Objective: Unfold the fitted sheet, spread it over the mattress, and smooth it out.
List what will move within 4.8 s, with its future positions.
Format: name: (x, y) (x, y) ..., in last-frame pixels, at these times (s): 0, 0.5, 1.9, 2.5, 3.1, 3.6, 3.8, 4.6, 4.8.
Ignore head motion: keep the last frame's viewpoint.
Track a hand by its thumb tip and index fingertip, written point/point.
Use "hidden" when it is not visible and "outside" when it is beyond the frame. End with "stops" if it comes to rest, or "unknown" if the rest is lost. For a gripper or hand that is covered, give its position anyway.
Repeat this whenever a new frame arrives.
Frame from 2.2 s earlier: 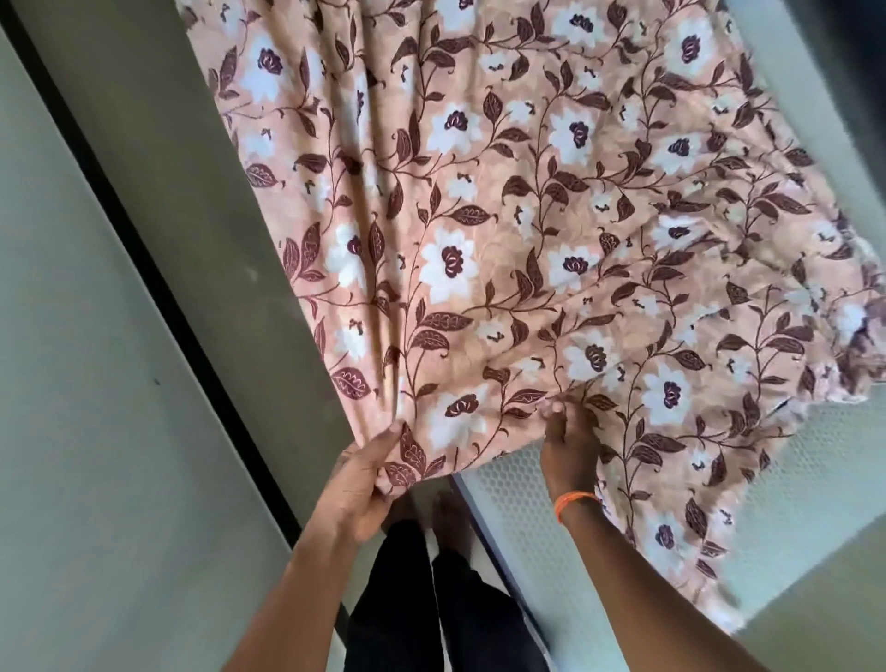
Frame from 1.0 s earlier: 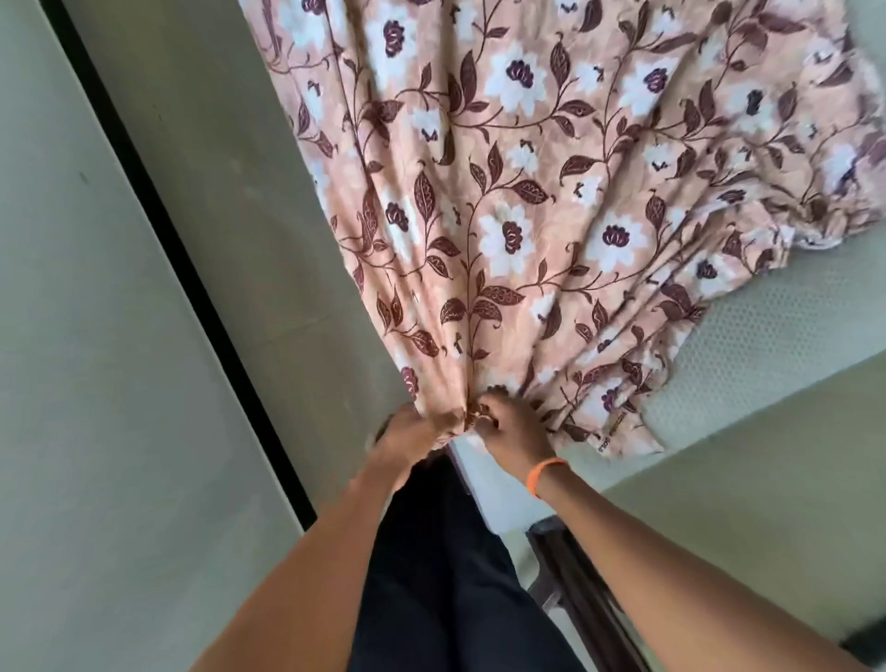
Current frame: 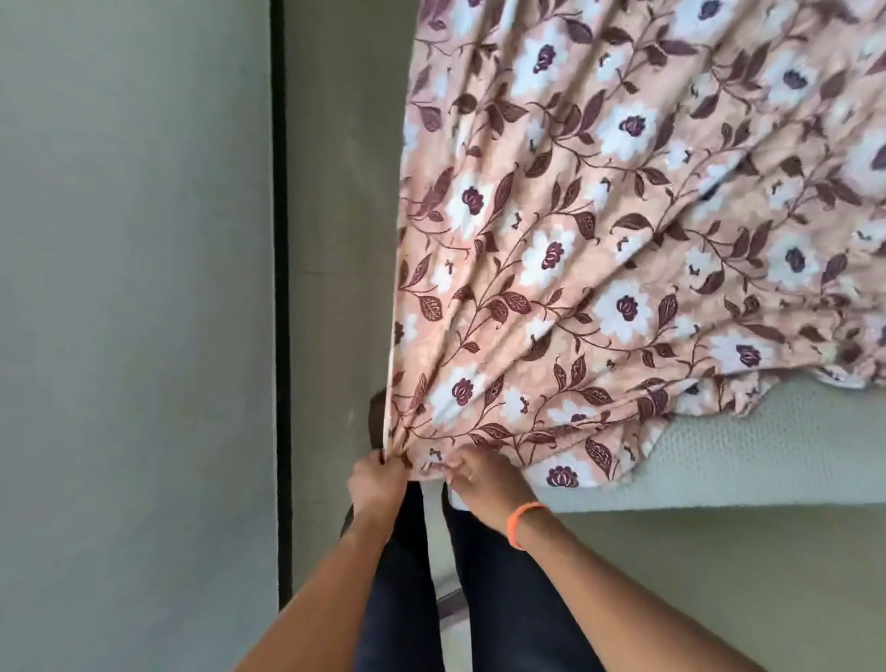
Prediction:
pink floral bed sheet: (623, 208) (580, 247) (752, 333) (781, 439) (833, 487) (828, 461) (809, 440) (823, 404) (871, 417)
left hand: (396, 463)/(403, 465) (427, 423)/(418, 428) (567, 598)/(562, 614) (711, 643)/(706, 655) (773, 623)/(792, 622) (764, 626)/(776, 639) (746, 608)/(762, 621) (852, 535)/(848, 526) outside
right hand: (449, 471)/(450, 449) (464, 467)/(473, 472) (839, 481)/(780, 431) (865, 618)/outside (838, 629)/(829, 625) outside outside outside outside

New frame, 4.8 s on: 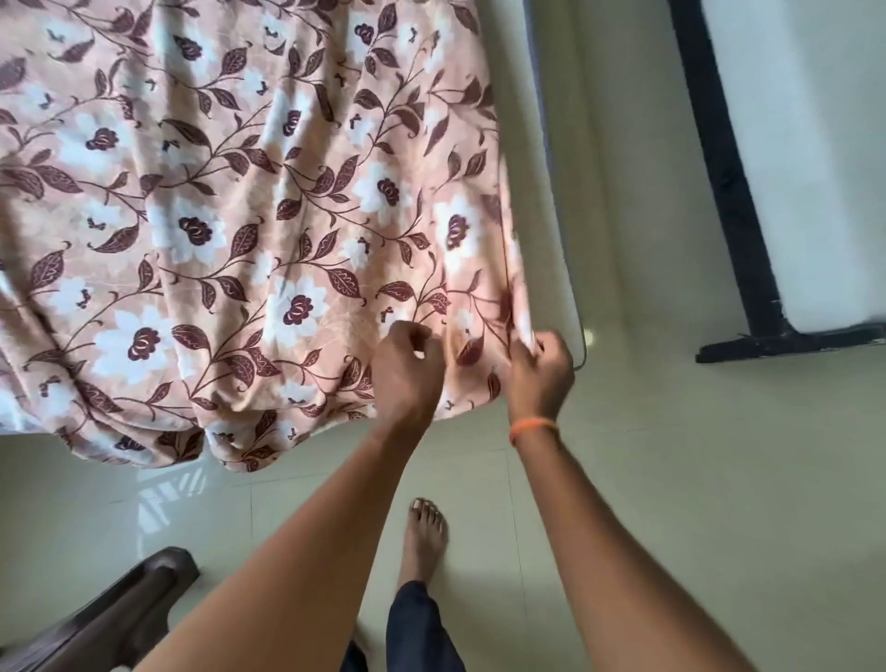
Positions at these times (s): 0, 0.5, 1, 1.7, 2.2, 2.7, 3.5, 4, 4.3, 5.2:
pink floral bed sheet: (256, 215) (340, 209) (258, 178) outside outside outside outside outside outside outside
left hand: (446, 334)/(441, 337) (480, 374)/(471, 339) (335, 401)/(319, 380) outside outside outside outside outside outside outside
right hand: (520, 347)/(525, 358) (618, 362)/(630, 382) (404, 385)/(407, 375) outside outside outside outside outside outside outside

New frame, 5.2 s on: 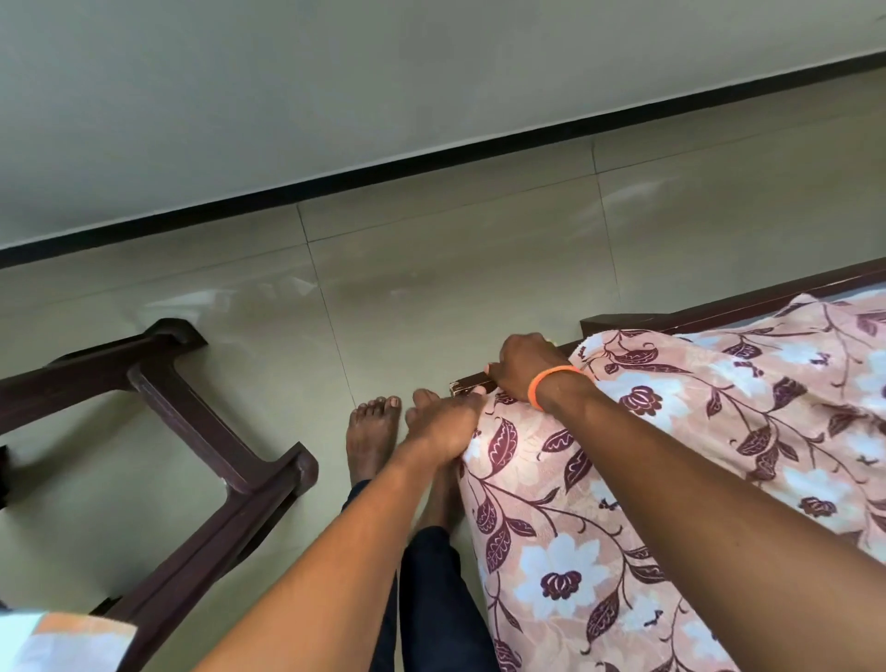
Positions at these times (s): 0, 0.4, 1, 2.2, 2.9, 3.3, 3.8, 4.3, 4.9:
pink floral bed sheet: (706, 443) (791, 495) outside outside outside outside outside outside outside
left hand: (475, 385)/(472, 401) (509, 389)/(502, 405) outside/(620, 633) outside outside outside outside outside outside
right hand: (486, 359)/(508, 366) (509, 356)/(516, 358) outside/(672, 666) outside outside outside outside outside outside

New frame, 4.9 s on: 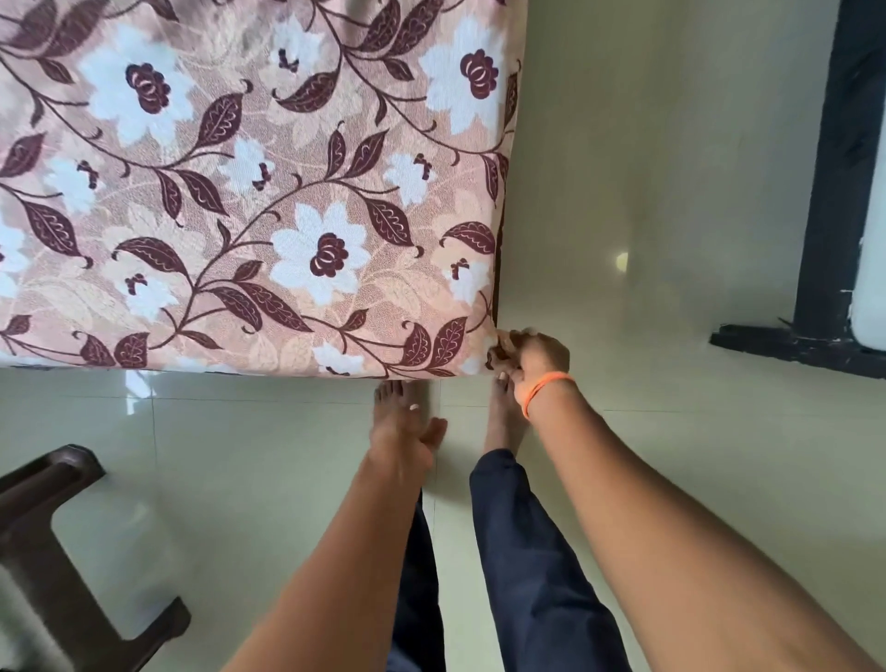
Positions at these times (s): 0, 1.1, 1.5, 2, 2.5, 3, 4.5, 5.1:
pink floral bed sheet: (249, 187) (264, 185) (273, 189) (269, 177) (266, 165) (263, 146) outside outside
left hand: (421, 414)/(418, 403) (438, 364)/(445, 350) (421, 348)/(438, 328) unknown
right hand: (512, 347)/(514, 340) (482, 345)/(478, 346) (497, 305)/(469, 308) unknown

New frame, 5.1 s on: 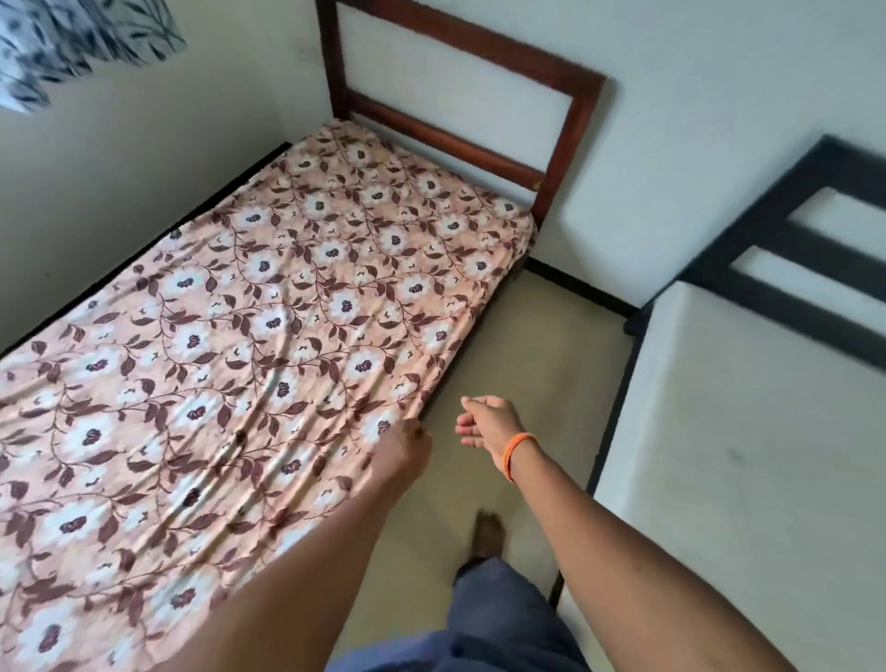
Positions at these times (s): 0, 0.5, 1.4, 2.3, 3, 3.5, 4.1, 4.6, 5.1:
pink floral bed sheet: (242, 360) (242, 360) (457, 257) (455, 276) (452, 266) (448, 264) (451, 261) (453, 253) (447, 251)
left hand: (431, 430)/(435, 440) (510, 271)/(515, 272) (486, 281)/(490, 279) (523, 301)/(517, 307) (500, 285)/(503, 276) (491, 297)/(493, 281) (496, 285)/(494, 280) (517, 258)/(519, 252) (525, 252)/(526, 252)
right hand: (469, 395)/(470, 403) (533, 244)/(529, 247) (504, 262)/(503, 260) (532, 273)/(537, 274) (519, 250)/(516, 257) (522, 242)/(504, 254) (523, 245)/(513, 256) (527, 239)/(520, 238) (529, 238)/(532, 245)

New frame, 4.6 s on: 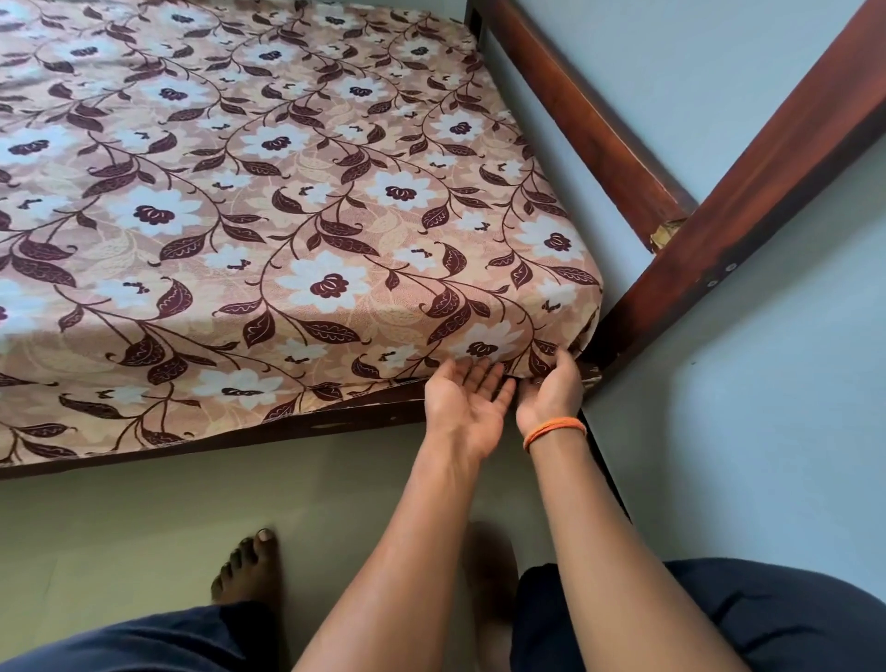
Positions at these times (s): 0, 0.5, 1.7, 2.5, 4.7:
pink floral bed sheet: (284, 208) (315, 215) (340, 221) (113, 205) (80, 193)
left hand: (464, 361)/(485, 354) (515, 373)/(518, 376) (498, 364)/(509, 349) (255, 399)/(256, 393) (160, 400)/(169, 385)
right hand: (544, 349)/(535, 338) (566, 361)/(569, 384) (550, 349)/(541, 336) (285, 406)/(297, 401) (300, 396)/(291, 395)

